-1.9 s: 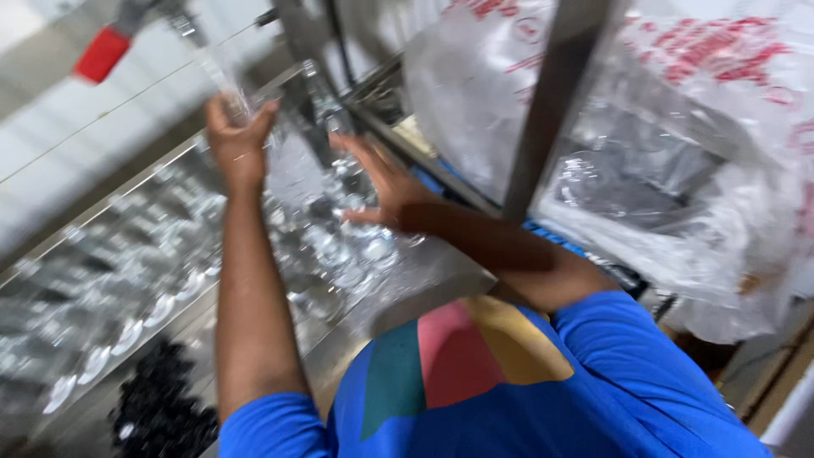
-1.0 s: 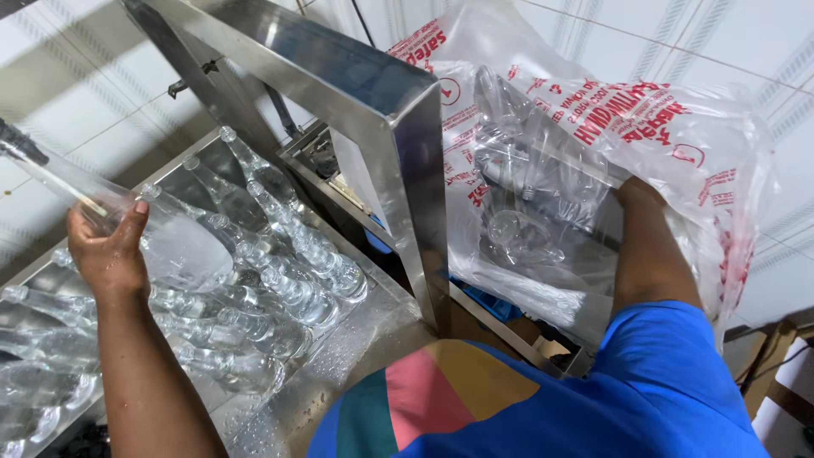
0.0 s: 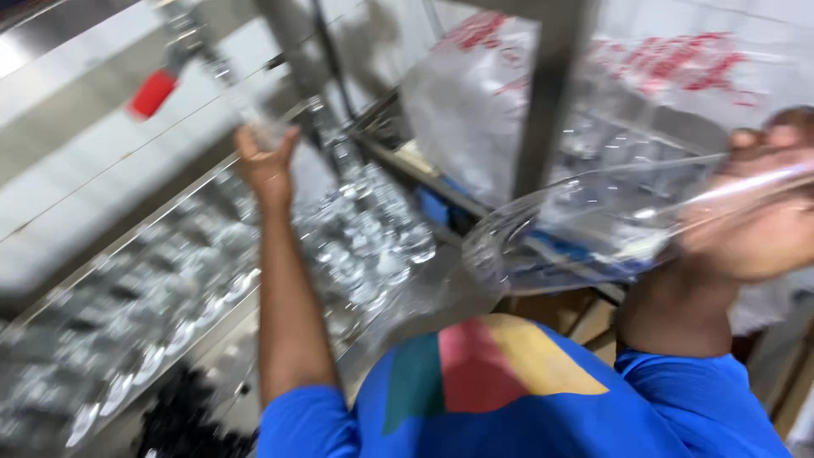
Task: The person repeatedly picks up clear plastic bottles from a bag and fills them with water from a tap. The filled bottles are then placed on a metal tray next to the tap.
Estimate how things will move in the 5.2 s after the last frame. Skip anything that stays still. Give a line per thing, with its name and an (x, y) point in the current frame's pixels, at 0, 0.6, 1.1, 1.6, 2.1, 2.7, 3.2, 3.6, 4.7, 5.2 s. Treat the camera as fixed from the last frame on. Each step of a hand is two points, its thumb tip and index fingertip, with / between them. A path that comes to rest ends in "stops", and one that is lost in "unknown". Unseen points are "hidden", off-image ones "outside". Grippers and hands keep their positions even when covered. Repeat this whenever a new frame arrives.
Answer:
clear plastic bottle: (290, 165) (281, 160) (293, 173) (284, 161) (290, 163) (289, 168) (284, 166) (286, 165) (255, 185) (195, 277)
clear plastic bottle: (623, 223) (326, 194) (364, 121) (338, 127) (338, 130) (339, 137) (342, 137) (346, 123) (337, 141) (292, 173)
left hand: (294, 127)/(261, 127) (308, 136)/(271, 125) (304, 134)/(264, 128) (303, 134)/(268, 127) (300, 135)/(267, 131) (303, 137)/(268, 131) (305, 138)/(269, 132) (307, 138)/(269, 135) (283, 177)/(238, 158) (225, 263)/(180, 265)
right hand: outside/(813, 154) (296, 258)/(334, 137) (354, 173)/(375, 96) (337, 190)/(359, 112) (343, 199)/(358, 116) (344, 205)/(358, 122) (344, 201)/(370, 108) (359, 181)/(368, 107) (357, 190)/(360, 122) (294, 223)/(310, 149)

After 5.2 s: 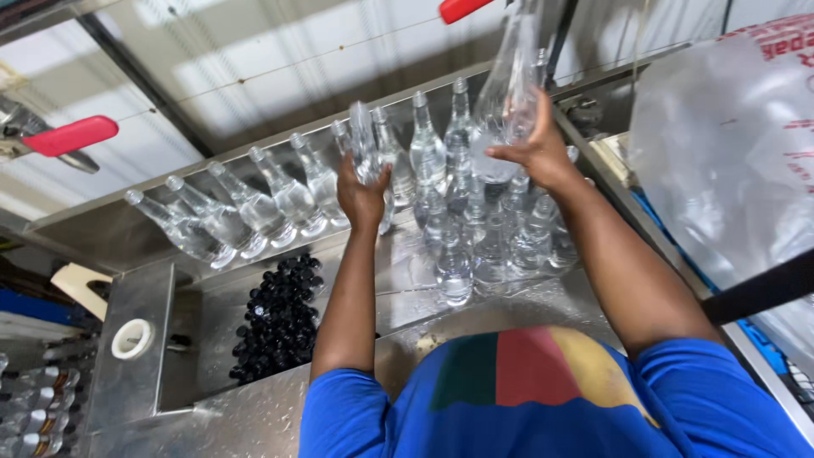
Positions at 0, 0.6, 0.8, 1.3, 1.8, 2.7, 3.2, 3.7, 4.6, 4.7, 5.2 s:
clear plastic bottle: (369, 165) (399, 207) (401, 201) hidden hidden hidden hidden (397, 206) stops
clear plastic bottle: (506, 102) (539, 120) (542, 115) (517, 110) (493, 120) (498, 114) (495, 107) (508, 102) stops
clear plastic bottle: hidden hidden hidden hidden outside outside outside (584, 83) (588, 68) (585, 68) (588, 74)
left hand: (389, 165)/(353, 151) (396, 204)/(390, 201) (422, 206)/(383, 196) (542, 84)/(509, 48) (514, 78)/(466, 57) (521, 77)/(459, 61) (519, 81)/(478, 59) (537, 79)/(498, 55) (544, 78)/(503, 54) stops
right hand: (486, 152)/(532, 83) (522, 167)/(562, 95) (522, 163)/(563, 92) (502, 148)/(548, 79) outside outside outside (559, 157)/(632, 88) (555, 145)/(616, 64) (550, 149)/(615, 64) (560, 146)/(611, 71)

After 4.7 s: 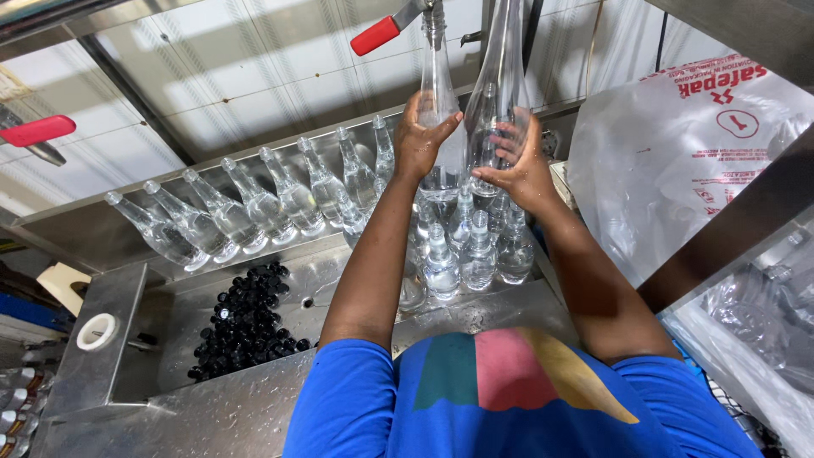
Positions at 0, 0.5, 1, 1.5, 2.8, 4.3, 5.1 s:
clear plastic bottle: (440, 127) (439, 131) (440, 136) (437, 137) (393, 141) (365, 248) hidden
clear plastic bottle: (496, 108) (497, 113) (495, 115) (494, 117) (469, 122) (466, 150) (455, 155)
left hand: (462, 115)/(431, 93) (459, 115)/(433, 95) (458, 117)/(429, 98) (461, 120)/(433, 98) (412, 154)/(383, 127) (384, 264)/(357, 249) (479, 128)/(439, 99)
right hand: (471, 176)/(523, 106) (475, 173)/(519, 111) (469, 181)/(521, 115) (465, 182)/(522, 118) (460, 180)/(495, 124) (454, 202)/(483, 148) (460, 207)/(488, 159)

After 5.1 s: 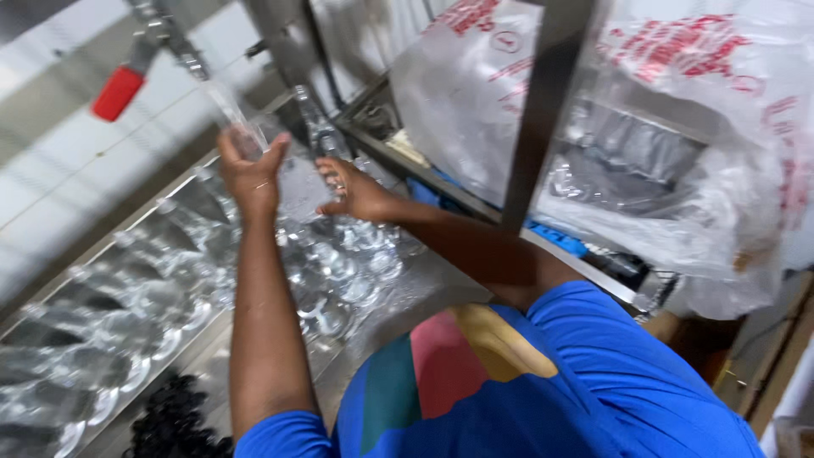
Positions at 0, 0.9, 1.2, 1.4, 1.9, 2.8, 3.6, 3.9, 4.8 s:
clear plastic bottle: (282, 172) (270, 175) (261, 171) (260, 166) (268, 158) (254, 155) stops
clear plastic bottle: hidden (604, 160) (597, 162) (591, 165) (318, 148) (304, 144) (304, 131) stops
left hand: (290, 136)/(235, 125) (260, 141)/(207, 137) (259, 141)/(214, 135) (264, 138)/(221, 131) (277, 137)/(231, 126) (269, 141)/(222, 132) stops
right hand: (316, 217)/(316, 161) (600, 178)/(614, 128) unknown

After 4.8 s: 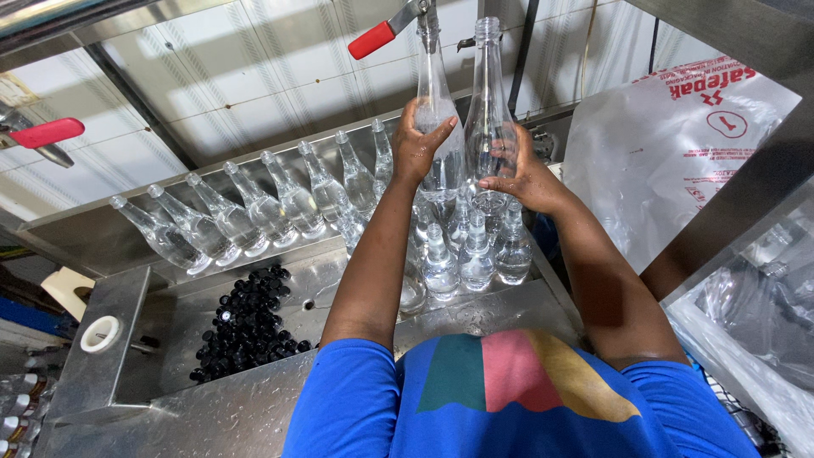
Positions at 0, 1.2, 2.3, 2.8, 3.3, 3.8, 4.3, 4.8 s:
clear plastic bottle: (439, 131) (404, 141) (366, 158) (348, 283) (364, 265) hidden hidden hidden
clear plastic bottle: (490, 127) (478, 120) (456, 126) (450, 150) (455, 144) (442, 152) (439, 158) (437, 159)
left hand: (457, 119)/(428, 99) (427, 150)/(393, 125) (389, 179)/(351, 154) (366, 290)/(342, 274) (382, 287)/(346, 269) (467, 118)/(435, 99) (445, 122)/(426, 105) (445, 119)/(426, 105)
right hand: (478, 183)/(508, 121) (473, 169)/(505, 111) (443, 168)/(478, 116) (436, 170)/(465, 125) (440, 170)/(467, 126) (453, 210)/(483, 141) (786, 287)/(794, 297) (724, 299)/(770, 299)

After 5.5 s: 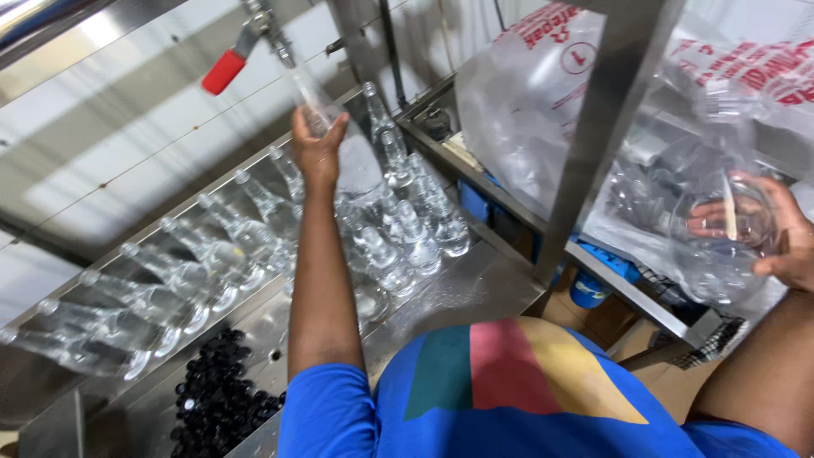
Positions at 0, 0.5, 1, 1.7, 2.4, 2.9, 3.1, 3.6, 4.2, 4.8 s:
clear plastic bottle: (341, 146) (346, 141) (349, 139) (346, 141) (346, 131) (340, 127) (341, 129) (345, 133) (303, 153) (300, 143)
clear plastic bottle: (725, 216) (423, 123) (382, 91) (401, 84) (389, 104) (390, 112) (391, 110) (395, 107) (365, 114) (365, 111)
left hand: (346, 113)/(307, 103) (352, 109)/(317, 97) (355, 105)/(311, 94) (349, 109)/(306, 101) (354, 107)/(317, 101) (351, 107)/(317, 100) (351, 107)/(317, 101) (350, 108)/(318, 101) (330, 159)/(289, 147) (325, 155)/(283, 138)
right hand: (747, 267)/(732, 176) (425, 197)/(452, 100) (364, 120)/(399, 53) (387, 136)/(423, 60) (387, 158)/(415, 90) (389, 167)/(410, 89) (390, 168)/(410, 90) (397, 157)/(410, 86) (376, 158)/(384, 92) (381, 162)/(388, 96)

